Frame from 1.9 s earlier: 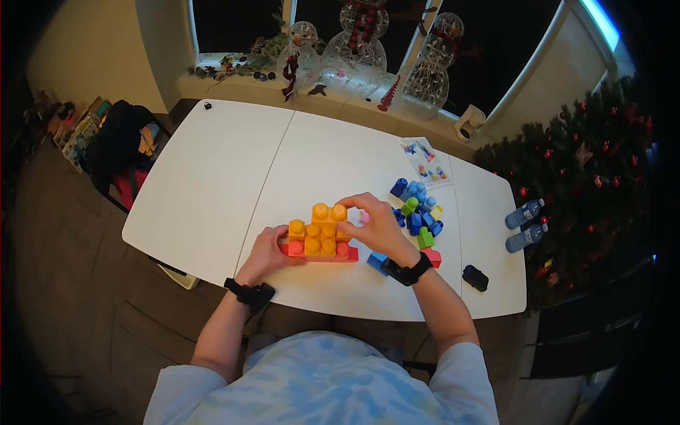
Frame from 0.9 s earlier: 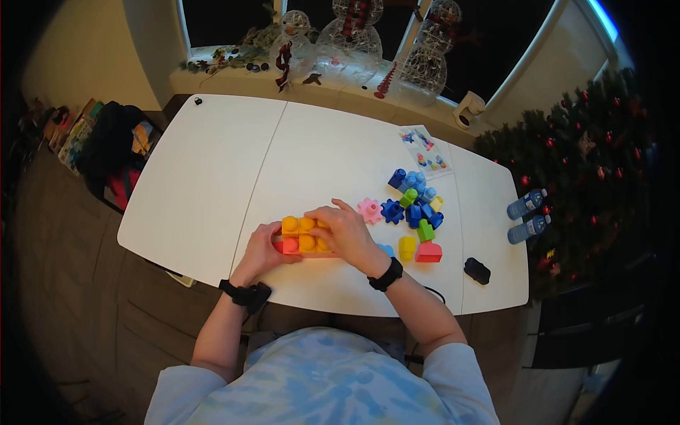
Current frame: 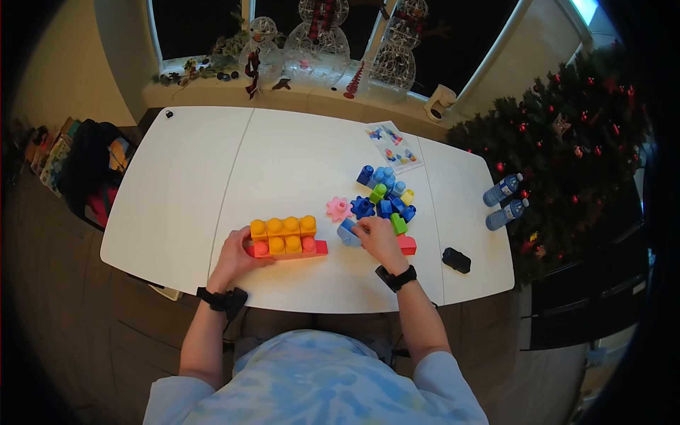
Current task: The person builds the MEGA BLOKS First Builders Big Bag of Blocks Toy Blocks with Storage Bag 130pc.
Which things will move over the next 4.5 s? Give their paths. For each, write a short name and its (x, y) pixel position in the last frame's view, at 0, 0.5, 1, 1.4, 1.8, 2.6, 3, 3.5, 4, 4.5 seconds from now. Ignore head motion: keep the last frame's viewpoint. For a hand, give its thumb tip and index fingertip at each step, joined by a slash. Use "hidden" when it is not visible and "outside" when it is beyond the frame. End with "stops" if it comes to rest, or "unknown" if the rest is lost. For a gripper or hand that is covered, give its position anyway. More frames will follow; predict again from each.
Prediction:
block tower with red base: (287, 243) (288, 243) (289, 242) (272, 244) (266, 245) (290, 239) (289, 240) (281, 242) (279, 243) (290, 237)
yellow block: (371, 245) (371, 245) (360, 216) (259, 222) (248, 223) (256, 224) stops
dark blue block: (385, 208) (385, 208) (385, 208) (385, 208) (385, 208) (384, 209) (386, 199) (282, 218) stops
left hand: (272, 259)/(258, 227) (272, 259)/(260, 228) (274, 260)/(261, 226) (275, 254)/(258, 211) (283, 251)/(269, 217) (282, 251)/(271, 216) (270, 239)/(262, 209) (270, 234)/(266, 216) stops
right hand: (353, 228)/(357, 223) (378, 222)/(388, 213) (359, 222)/(369, 202) (279, 220)/(268, 199) (263, 228)/(251, 209) (379, 203)/(389, 190) (381, 205)/(389, 190) (284, 226)/(276, 200) (282, 230)/(271, 201) (398, 186)/(407, 175)

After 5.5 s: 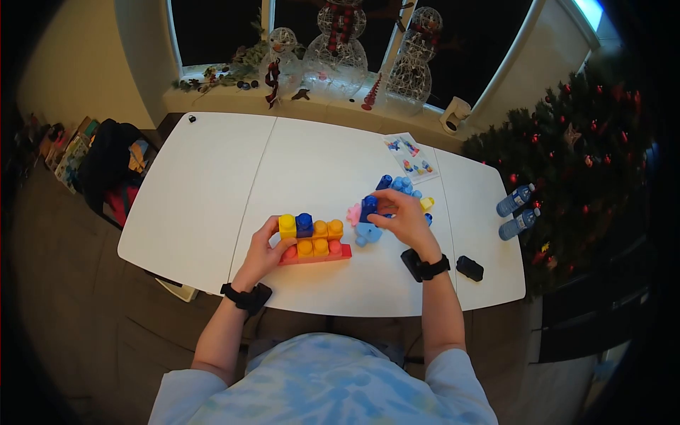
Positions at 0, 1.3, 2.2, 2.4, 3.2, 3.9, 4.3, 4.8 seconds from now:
dark blue block: (369, 208) (322, 223) stops
yellow block: (426, 204) (426, 204) (421, 205) (417, 208) (339, 220) stops
right hand: (370, 215)/(372, 194) (325, 230)/(325, 208) (422, 193)/(427, 197) (422, 196)/(429, 200) (346, 224)/(336, 202) (352, 216)/(351, 192) (392, 200)/(398, 193) (394, 202)/(401, 189)

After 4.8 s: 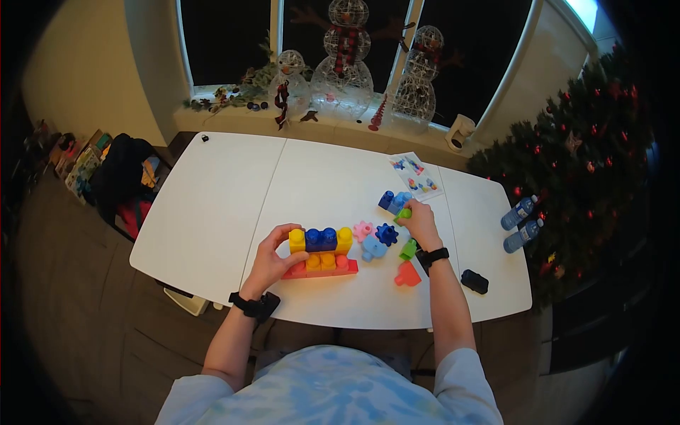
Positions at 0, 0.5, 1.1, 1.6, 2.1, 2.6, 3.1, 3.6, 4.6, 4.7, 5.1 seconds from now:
green block: (403, 215) (304, 225) (296, 232) stops
dark blue block: (386, 200) (386, 200) (386, 200) (386, 200) (385, 199) (333, 210) (314, 232) stops
dark blue block: (419, 234) (419, 234) (419, 234) (419, 234) (419, 234) (419, 234) (419, 234) (419, 234) (395, 205) (378, 203) (330, 220)
right hand: (398, 219)/(405, 206) (304, 232)/(300, 208) (297, 241)/(287, 216) (338, 211)/(337, 179) (386, 202)/(387, 188) (339, 217)/(329, 189) (318, 237)/(309, 214) (326, 235)/(322, 205) (397, 213)/(401, 195) (380, 212)/(383, 189) (338, 228)/(333, 200)

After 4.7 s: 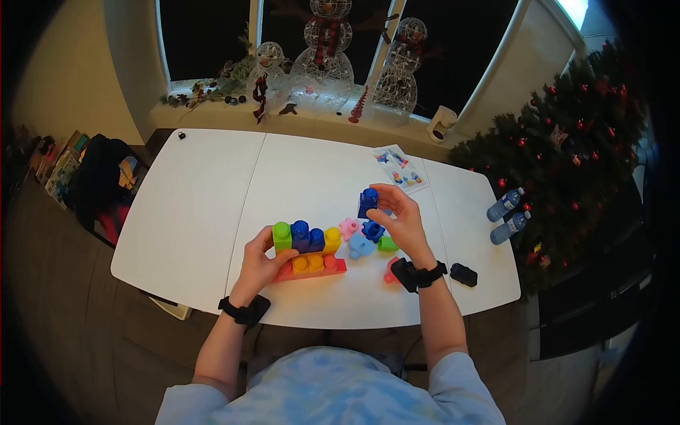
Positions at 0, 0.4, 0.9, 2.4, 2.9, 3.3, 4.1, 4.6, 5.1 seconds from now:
dark blue block: (368, 203) (320, 223) stops
green block: (387, 244) (387, 244) (387, 244) (340, 227) (336, 229) (336, 230) (336, 231) (337, 229) (338, 223)
light blue block: (384, 199) (384, 199) (384, 199) (384, 199) (384, 199) (384, 199) (384, 199) (376, 205) (306, 219)
coral red block: (391, 273) (391, 273) (391, 273) (391, 273) (391, 273) (398, 275) (398, 252) stops
right hand: (368, 210)/(371, 187) (325, 230)/(319, 200) (324, 239)/(314, 214) (342, 235)/(336, 212) (337, 239)/(328, 217) (391, 259)/(398, 230) (404, 206)/(405, 196) (379, 203)/(379, 193) (316, 217)/(305, 197)

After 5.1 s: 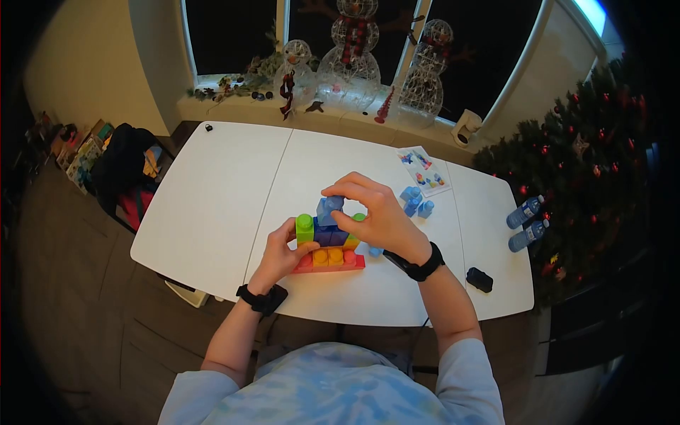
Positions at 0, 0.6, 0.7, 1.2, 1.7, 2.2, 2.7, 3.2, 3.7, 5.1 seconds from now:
green block: (359, 219) (359, 222) (359, 222) (359, 225) (358, 226) (357, 229) (358, 223) (358, 221) (357, 225) (356, 233)
light blue block: (329, 209) (322, 215) (322, 216) (325, 216) (324, 217) (325, 216) (325, 216) (329, 217) (329, 217) (327, 226)
light blue block: (411, 206) (411, 206) (411, 206) (411, 206) (408, 210) (357, 201) (343, 214) (344, 215) (339, 217) (340, 225)
wide light blue block: (410, 193) (410, 193) (410, 193) (410, 193) (410, 193) (410, 193) (410, 193) (410, 193) (410, 193) (338, 206)
left hand: (318, 242)/(311, 223) (318, 242)/(310, 223) (318, 242)/(310, 223) (317, 243)/(311, 223) (316, 243)/(310, 222) (317, 243)/(310, 224) (317, 244)/(311, 224) (323, 231)/(314, 210) (322, 232)/(313, 210) (326, 233)/(315, 216)
right hand: (338, 209)/(329, 189) (328, 217)/(319, 201) (328, 218)/(318, 201) (408, 165)/(412, 151) (406, 216)/(407, 201) (357, 210)/(353, 175) (343, 225)/(337, 192) (341, 228)/(338, 196) (401, 168)/(414, 143) (344, 213)/(331, 181)

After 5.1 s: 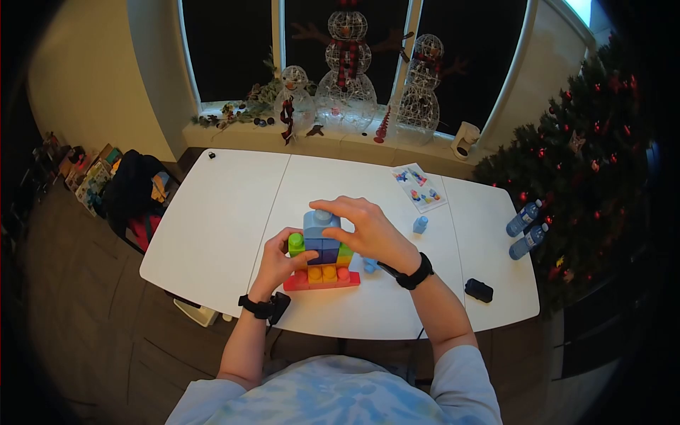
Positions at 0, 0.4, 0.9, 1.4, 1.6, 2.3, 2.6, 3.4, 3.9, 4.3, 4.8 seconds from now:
block tower with red base: (322, 258) (322, 258) (322, 257) (324, 256) (323, 258) (323, 258) (323, 258) (318, 244) (317, 207) (327, 202) (327, 202)
green block: (296, 243) (296, 243) (295, 244) (295, 240) (295, 240) (296, 240) (296, 240) (291, 229) (294, 188) (294, 194) (294, 194)
green block: (345, 250) (346, 247) (346, 243) (347, 243) (348, 243) (347, 245) (347, 245) (340, 231) (336, 191) stops
light blue block: (312, 243) (312, 244) (312, 245) hidden hidden hidden hidden (305, 229) (307, 205) (309, 188) (309, 188)
light blue block: (330, 243) (329, 244) (330, 244) (332, 245) hidden hidden hidden (323, 229) (323, 204) (324, 187) (324, 187)
wide light blue block: (320, 224) (320, 227) (319, 226) (320, 226) (320, 226) (319, 229) (317, 228) (313, 213) (313, 173) stops
small light blue block: (421, 224) (421, 224) (421, 224) (406, 194) (363, 186) (323, 208) (323, 206) (310, 192) (310, 151) stops
coral red block: (412, 267) (412, 267) (412, 267) (412, 267) (412, 267) (412, 267) (412, 267) (412, 267) (413, 257) (422, 242) (420, 243)
left hand: (317, 251)/(307, 235) (316, 250)/(307, 234) (315, 254)/(306, 233) (328, 243)/(314, 216) (326, 242)/(315, 219) (327, 242)/(315, 220) (326, 243)/(314, 221) (317, 234)/(308, 210) (318, 191)/(309, 171) (354, 222)/(350, 202) (370, 270)/(377, 256)
right hand: (327, 231)/(313, 203) (327, 233)/(313, 201) (419, 204)/(420, 186) (401, 199)/(406, 181) (357, 196)/(355, 164) (324, 221)/(315, 193) (323, 222)/(314, 193) (401, 264)/(399, 238) (409, 264)/(407, 244) (419, 248)/(422, 228) (412, 263)/(415, 244)

